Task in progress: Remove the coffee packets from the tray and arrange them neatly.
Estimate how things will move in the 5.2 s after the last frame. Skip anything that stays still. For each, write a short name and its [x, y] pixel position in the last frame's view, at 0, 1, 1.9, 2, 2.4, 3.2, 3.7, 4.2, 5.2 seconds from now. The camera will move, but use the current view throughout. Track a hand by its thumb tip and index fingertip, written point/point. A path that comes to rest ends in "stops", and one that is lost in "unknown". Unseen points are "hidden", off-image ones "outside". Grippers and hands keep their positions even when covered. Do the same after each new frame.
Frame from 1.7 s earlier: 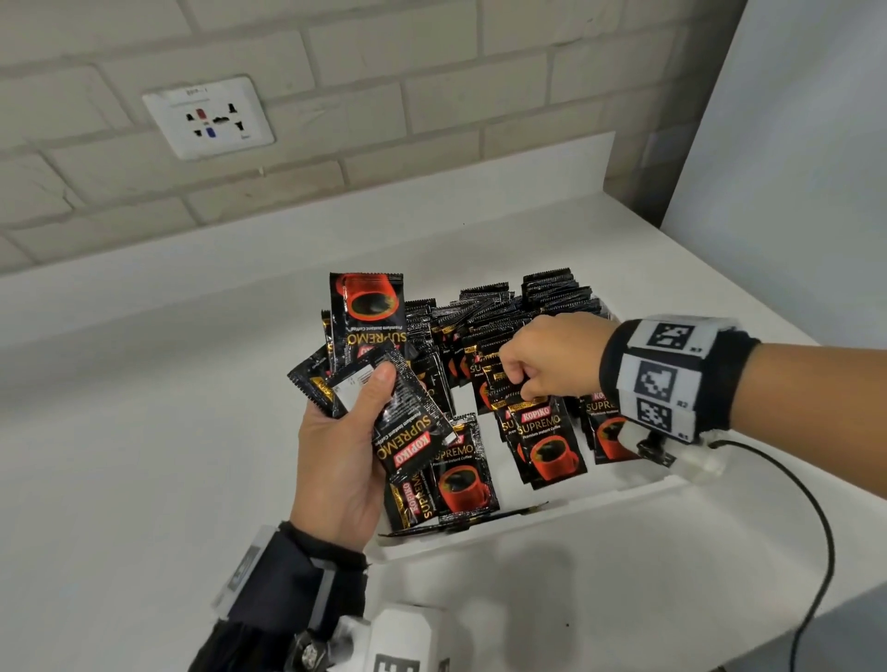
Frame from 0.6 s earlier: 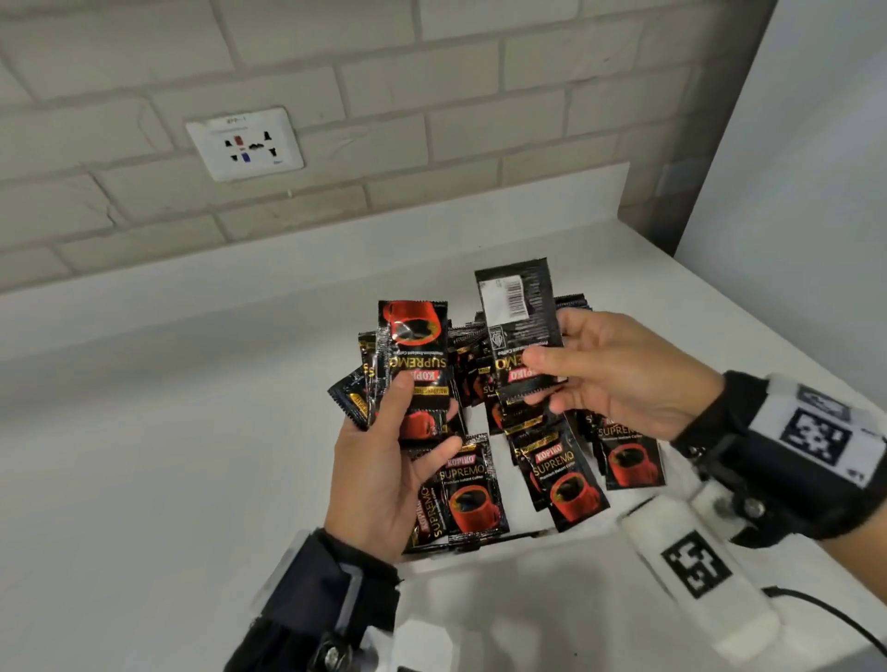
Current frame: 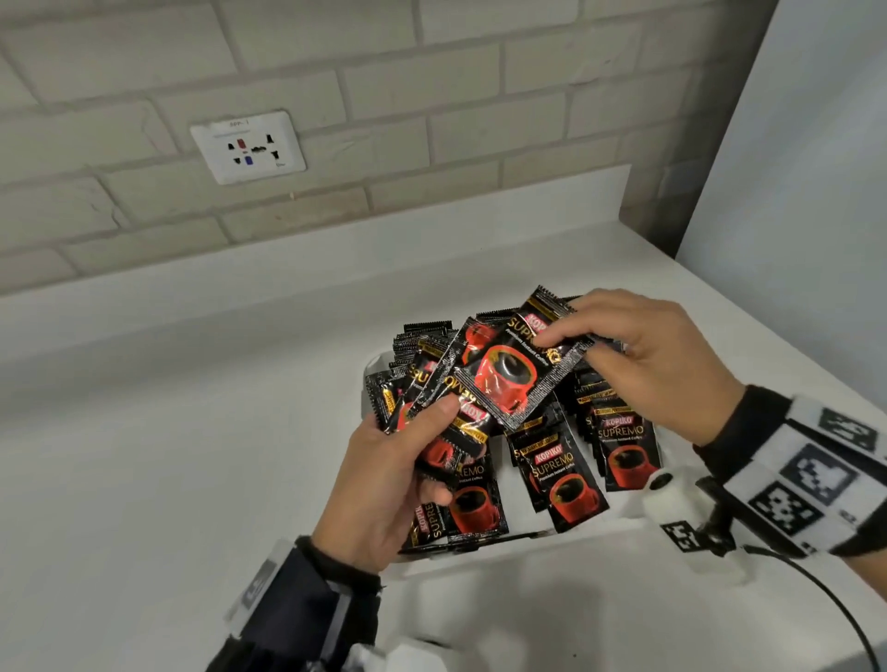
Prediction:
bunch of black coffee packets: [441, 402] [437, 415] [374, 369] [387, 370] [438, 401] [431, 498] [424, 506] [431, 514] [416, 471]
black coffee packet: [516, 367] [503, 415] [380, 368] [395, 372] [441, 403] [470, 389] [451, 404] [442, 414] [423, 414]
left hand: [456, 408]/[452, 386] [459, 415]/[449, 401] [394, 386]/[418, 357] [402, 392]/[426, 366] [455, 416]/[465, 399] [445, 508]/[445, 488] [444, 520]/[426, 475] [443, 526]/[424, 481] [424, 486]/[391, 480]
right hand: [585, 342]/[525, 338] [481, 405]/[478, 390] [409, 344]/[394, 335] [409, 343]/[387, 344] [452, 389]/[428, 325] [468, 376]/[455, 364] [457, 379]/[435, 375] [443, 399]/[428, 385] [417, 389]/[411, 357]

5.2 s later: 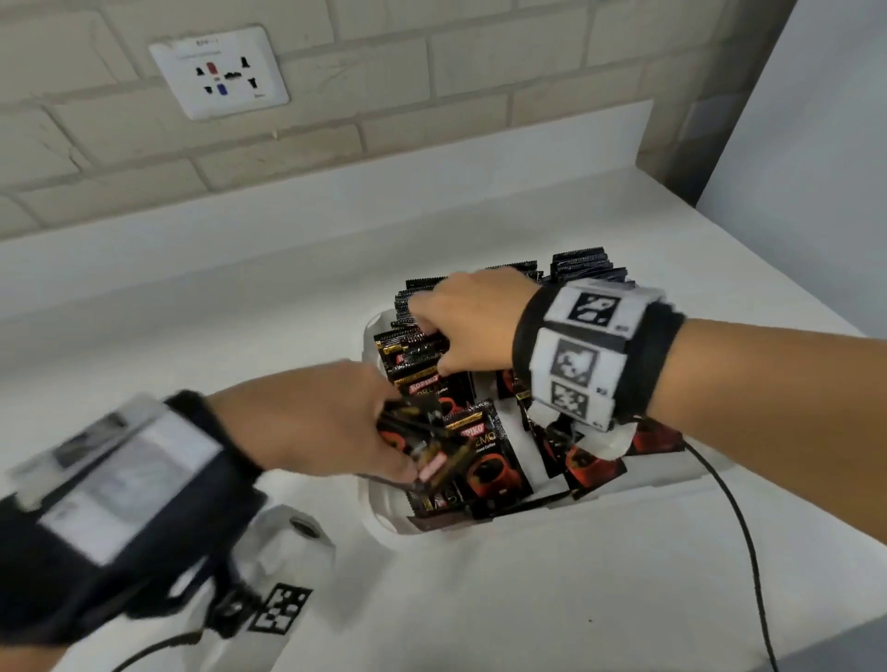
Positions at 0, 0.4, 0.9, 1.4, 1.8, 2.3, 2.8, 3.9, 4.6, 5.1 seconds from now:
bunch of black coffee packets: [427, 441] [449, 349] [479, 368] [446, 345] [437, 326] [441, 463] [439, 482] [440, 504] [462, 504] [460, 506]
black coffee packet: hidden [471, 350] [569, 381] [566, 381] [558, 382] [574, 345] [479, 366] [427, 399] [425, 414] [446, 436]
left hand: [436, 456]/[400, 451] [492, 352]/[490, 337] [501, 353]/[522, 349] [497, 368]/[486, 327] [457, 328]/[461, 309] [456, 452]/[430, 459] [468, 478]/[430, 470] [472, 492]/[441, 474] [467, 500]/[439, 493] [465, 505]/[439, 496]
right hand: [423, 351]/[416, 316] [504, 304]/[492, 305] [538, 352]/[536, 313] [528, 354]/[526, 290] [534, 355]/[549, 343] [541, 324]/[548, 305] [453, 340]/[442, 313] [426, 381]/[427, 366] [419, 393]/[415, 376] [463, 358]/[443, 364]

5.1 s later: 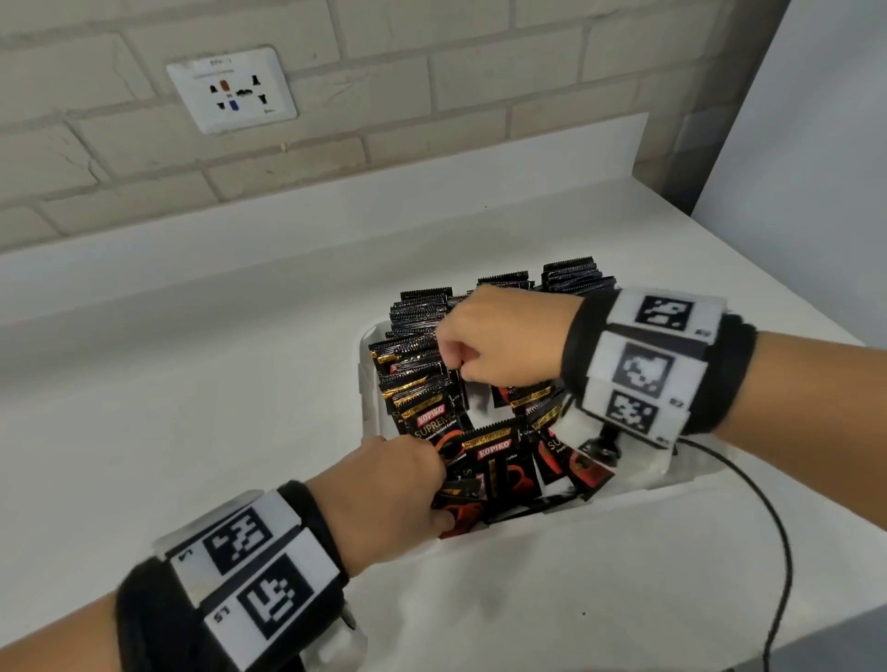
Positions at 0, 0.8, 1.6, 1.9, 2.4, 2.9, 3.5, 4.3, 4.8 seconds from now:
bunch of black coffee packets: [457, 502] [467, 498] [428, 453] [334, 389] [283, 364] [243, 376] [250, 370] [262, 372] [360, 361]
black coffee packet: hidden hidden [527, 509] [546, 470] [569, 406] [573, 347] [463, 445] [429, 442] [443, 454]
black coffee packet: hidden hidden hidden hidden [283, 392] [248, 403] [256, 397] [267, 399] [372, 380]
left hand: [462, 500]/[437, 493] [475, 499]/[468, 455] [435, 450]/[431, 424] [347, 387]/[322, 357] [275, 359]/[294, 363] [236, 370]/[247, 360] [244, 369]/[251, 353] [263, 376]/[274, 368] [376, 358]/[387, 328]
right hand: [460, 358]/[441, 365] [490, 454]/[457, 427] [511, 531]/[483, 517] [532, 448]/[511, 447] [569, 415]/[542, 346] [571, 304]/[530, 291] [445, 434]/[437, 421] [427, 409]/[394, 375] [396, 335]/[396, 275]

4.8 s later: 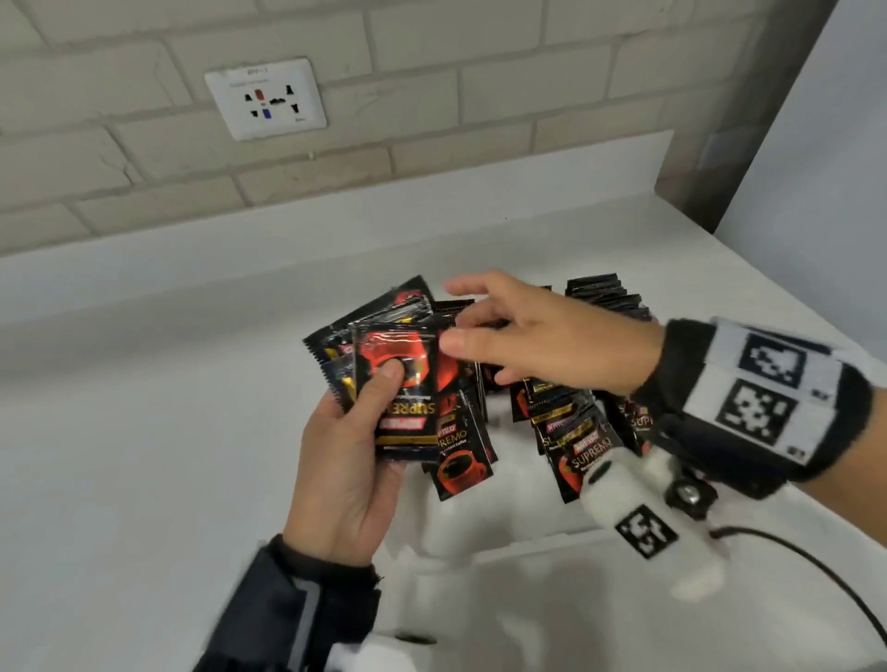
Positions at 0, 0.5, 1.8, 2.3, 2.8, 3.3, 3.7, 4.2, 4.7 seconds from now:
bunch of black coffee packets: [388, 371] [486, 365] [463, 396] [478, 405] [458, 388] [449, 403] [464, 417] [456, 398] [432, 400]
black coffee packet: [399, 391] [521, 381] [676, 336] [639, 318] [521, 432] [519, 432] [522, 457] [537, 396] [525, 413]
left hand: [406, 369]/[415, 339] [488, 349]/[506, 340] [453, 390]/[469, 371] [488, 409]/[474, 360] [500, 408]/[496, 366] [465, 373]/[497, 368] [476, 386]/[531, 393] [473, 388]/[482, 358] [456, 397]/[458, 375]
right hand: [429, 348]/[426, 287] [511, 389]/[495, 325] [645, 357]/[632, 308] [629, 330]/[607, 302] [494, 401]/[506, 386] [496, 407]/[465, 363] [504, 428]/[474, 400] [536, 374]/[532, 337] [534, 398]/[534, 384]

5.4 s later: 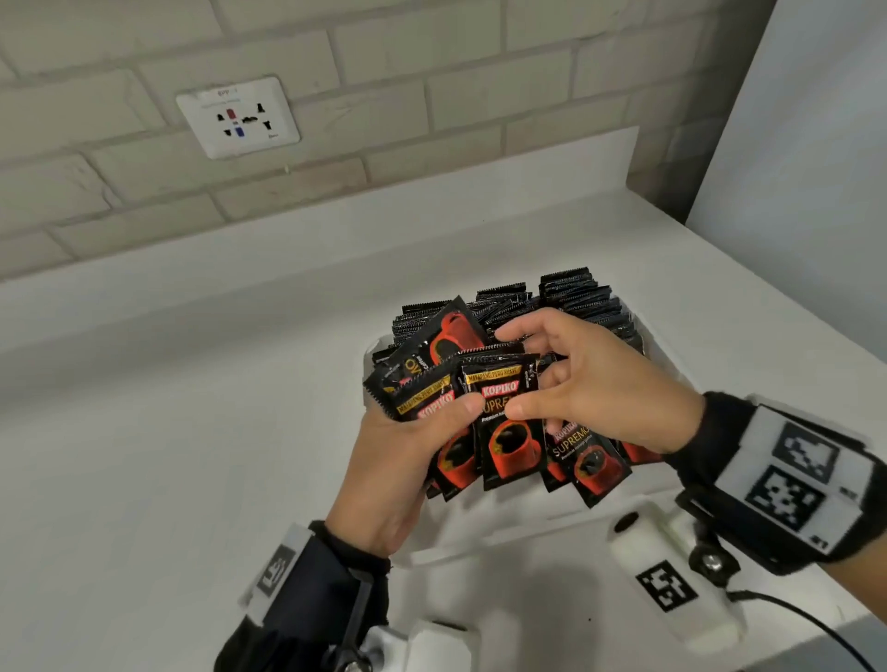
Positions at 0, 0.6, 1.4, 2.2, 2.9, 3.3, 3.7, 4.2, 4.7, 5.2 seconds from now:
bunch of black coffee packets: [432, 391] [380, 362] [274, 360] [435, 411] [449, 394] [458, 375] [409, 334] [283, 336] [298, 354] [309, 369]
black coffee packet: [504, 418] [474, 393] [430, 453] [439, 454] [451, 456] stops
black coffee packet: hidden hidden [304, 391] [440, 447] [498, 410] [511, 375] [499, 335] [534, 278] [590, 455] [551, 421]
black coffee packet: hidden hidden hidden hidden hidden hidden [405, 330] [283, 336] [298, 354] [309, 369]
left hand: [495, 403]/[454, 355] [422, 373]/[417, 333] [318, 360]/[313, 337] [476, 433]/[478, 392] [488, 385]/[491, 369] [477, 339]/[497, 334] [473, 343]/[455, 307] [357, 324]/[341, 325] [366, 364]/[362, 336] [382, 384]/[368, 345]
right hand: [495, 404]/[485, 329] [464, 352]/[440, 316] [427, 413]/[420, 399] [440, 355]/[415, 291] [499, 415]/[506, 394] [514, 384]/[510, 379] [495, 342]/[494, 258] [525, 287]/[533, 257] [575, 447]/[575, 424] [538, 400]/[530, 371]

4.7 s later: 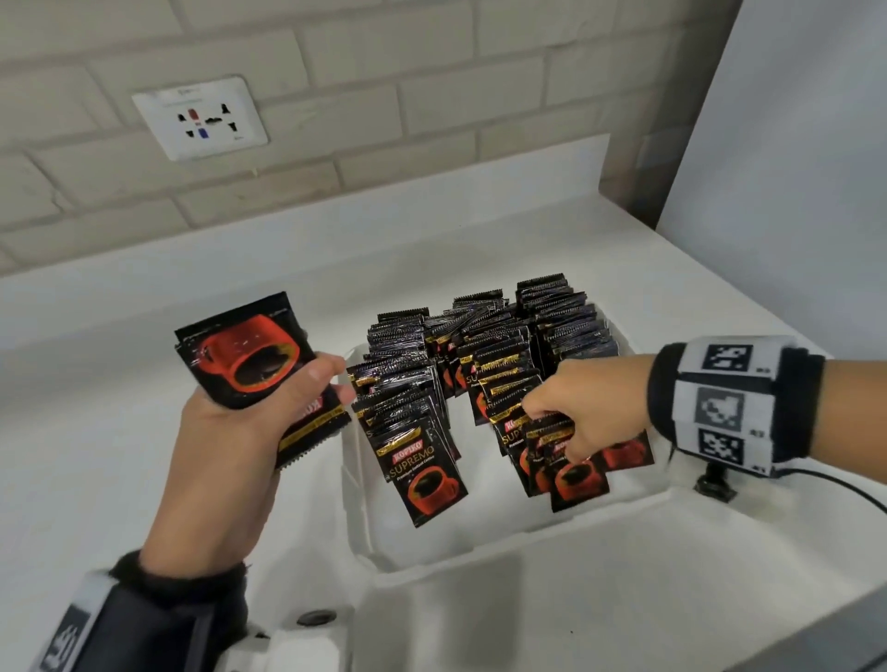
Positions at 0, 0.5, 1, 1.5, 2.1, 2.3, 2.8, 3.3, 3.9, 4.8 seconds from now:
bunch of black coffee packets: [261, 374] [273, 390] [272, 402] [419, 403] [433, 410] [432, 409] [355, 405] [350, 404] [363, 407] [462, 379]
black coffee packet: [568, 464] [530, 431] [526, 435] [535, 444] stops
black coffee packet: [261, 374] [273, 388] [272, 401] [420, 398] [618, 310] [605, 337] [702, 276] [620, 440] [607, 410] [642, 459]
left hand: [335, 383]/[331, 353] [352, 406]/[338, 361] [344, 405]/[340, 388] [432, 402]/[444, 364] [455, 393]/[469, 381] [436, 398]/[459, 375] [361, 390]/[384, 372] [359, 393]/[379, 375] [370, 396]/[392, 376] [483, 379]/[476, 348]
right hand: [554, 456]/[554, 432] [517, 409]/[507, 380] [517, 398]/[523, 365] [530, 379]/[538, 372] [603, 335]/[594, 313] [586, 383]/[583, 362] [698, 306]/[707, 298] [624, 431]/[591, 420] [620, 372]/[576, 363] [543, 423]/[543, 399]

